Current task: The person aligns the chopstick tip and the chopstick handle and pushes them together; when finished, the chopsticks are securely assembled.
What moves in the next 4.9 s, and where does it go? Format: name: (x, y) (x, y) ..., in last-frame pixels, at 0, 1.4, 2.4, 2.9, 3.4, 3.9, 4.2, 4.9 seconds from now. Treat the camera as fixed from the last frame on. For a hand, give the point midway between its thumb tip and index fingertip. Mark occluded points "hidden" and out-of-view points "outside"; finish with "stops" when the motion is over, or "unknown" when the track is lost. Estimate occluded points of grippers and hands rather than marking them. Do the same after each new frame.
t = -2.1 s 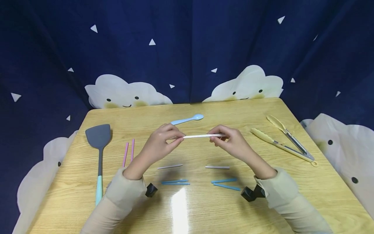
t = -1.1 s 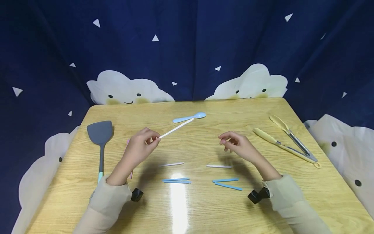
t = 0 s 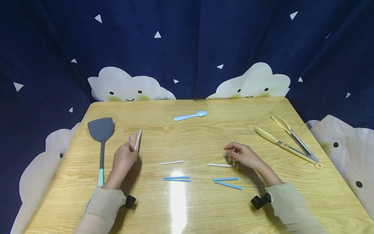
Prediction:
white chopstick: (137, 144) (140, 150) (143, 150) stops
white chopstick tip: (172, 162) (172, 162) (172, 162) (178, 163) (179, 161) (179, 153) (180, 146) (182, 133)
white chopstick handle: (219, 165) (219, 165) (219, 165) (218, 165) (218, 163) (220, 152) (223, 145) (225, 136)
left hand: (136, 152) (142, 160) (173, 160) (177, 164) (177, 162) (178, 154) (179, 148) (180, 135)
right hand: (226, 150) (227, 153) (225, 160) (221, 165) (222, 163) (225, 153) (226, 146) (229, 137)

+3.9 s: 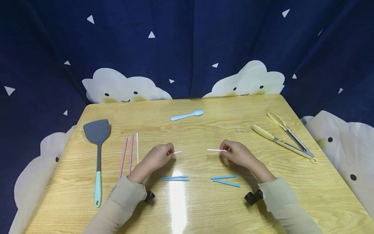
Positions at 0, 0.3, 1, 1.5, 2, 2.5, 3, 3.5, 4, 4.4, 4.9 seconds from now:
white chopstick tip: (176, 153) (176, 145) (178, 132) (184, 130) (190, 132) (192, 132) stops
white chopstick handle: (217, 150) (220, 144) (221, 135) (221, 132) (217, 132) (214, 131) (214, 131) (213, 132) stops
left hand: (175, 154) (176, 148) (177, 135) (181, 131) (187, 133) (190, 133) (190, 134) stops
right hand: (222, 152) (223, 144) (226, 136) (225, 133) (220, 132) (218, 132) (217, 131) (215, 132) (213, 134) stops

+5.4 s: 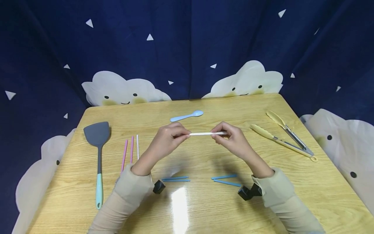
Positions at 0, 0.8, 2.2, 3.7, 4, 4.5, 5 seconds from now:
white chopstick tip: (193, 134) (191, 134) (136, 145) (146, 158) (146, 158) (146, 161) (146, 163)
white chopstick handle: (213, 133) (213, 131) (146, 136) (145, 143) stops
left hand: (192, 136) (187, 135) (134, 149) (147, 161) (147, 159) (152, 154) (174, 172)
right hand: (213, 135) (215, 130) (227, 150) (227, 156) (227, 157) (227, 160) (223, 168)

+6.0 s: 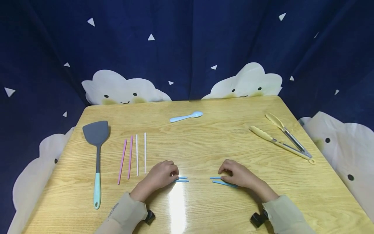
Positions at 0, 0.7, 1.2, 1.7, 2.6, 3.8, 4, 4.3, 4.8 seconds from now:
blue chopstick tip: (181, 177) (180, 174) (179, 167) (179, 151) (186, 139) (191, 139) stops
blue chopstick handle: (217, 177) (219, 174) (221, 169) (222, 154) (219, 139) (213, 139) stops
left hand: (180, 176) (180, 176) (178, 169) (178, 152) (185, 140) (189, 140) stops
right hand: (221, 176) (222, 176) (223, 171) (224, 155) (220, 140) (213, 140) stops

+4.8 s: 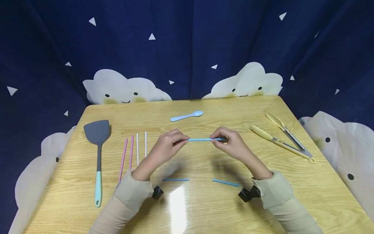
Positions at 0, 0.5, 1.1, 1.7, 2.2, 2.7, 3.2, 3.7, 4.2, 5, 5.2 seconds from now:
blue chopstick tip: (192, 140) (190, 140) (188, 143) (169, 138) (153, 142) (148, 146) (153, 148) (154, 148) (153, 161) stops
blue chopstick handle: (213, 139) (212, 139) (210, 142) (185, 127) (162, 129) (153, 134) (155, 136) stops
left hand: (190, 141) (190, 141) (187, 144) (166, 141) (152, 146) (147, 150) (150, 155) (153, 154) (176, 172) (179, 179) (179, 179)
right hand: (213, 140) (212, 140) (210, 142) (222, 146) (222, 165) (224, 176) (224, 177) (224, 178) (224, 180) stops

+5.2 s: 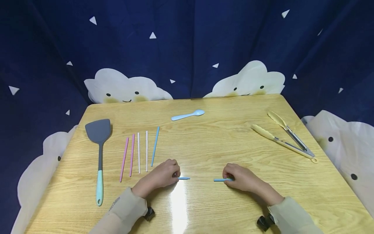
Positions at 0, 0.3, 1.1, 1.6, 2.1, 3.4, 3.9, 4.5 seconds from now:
blue chopstick tip: (182, 178) (183, 175) (183, 149) (186, 138) (188, 134) (191, 133) stops
blue chopstick handle: (223, 180) (221, 176) (219, 148) (218, 139) (218, 134) (215, 133) stops
left hand: (180, 178) (180, 176) (180, 150) (182, 139) (185, 135) (188, 135) stops
right hand: (226, 180) (225, 177) (220, 148) (220, 139) (219, 134) (217, 134) stops

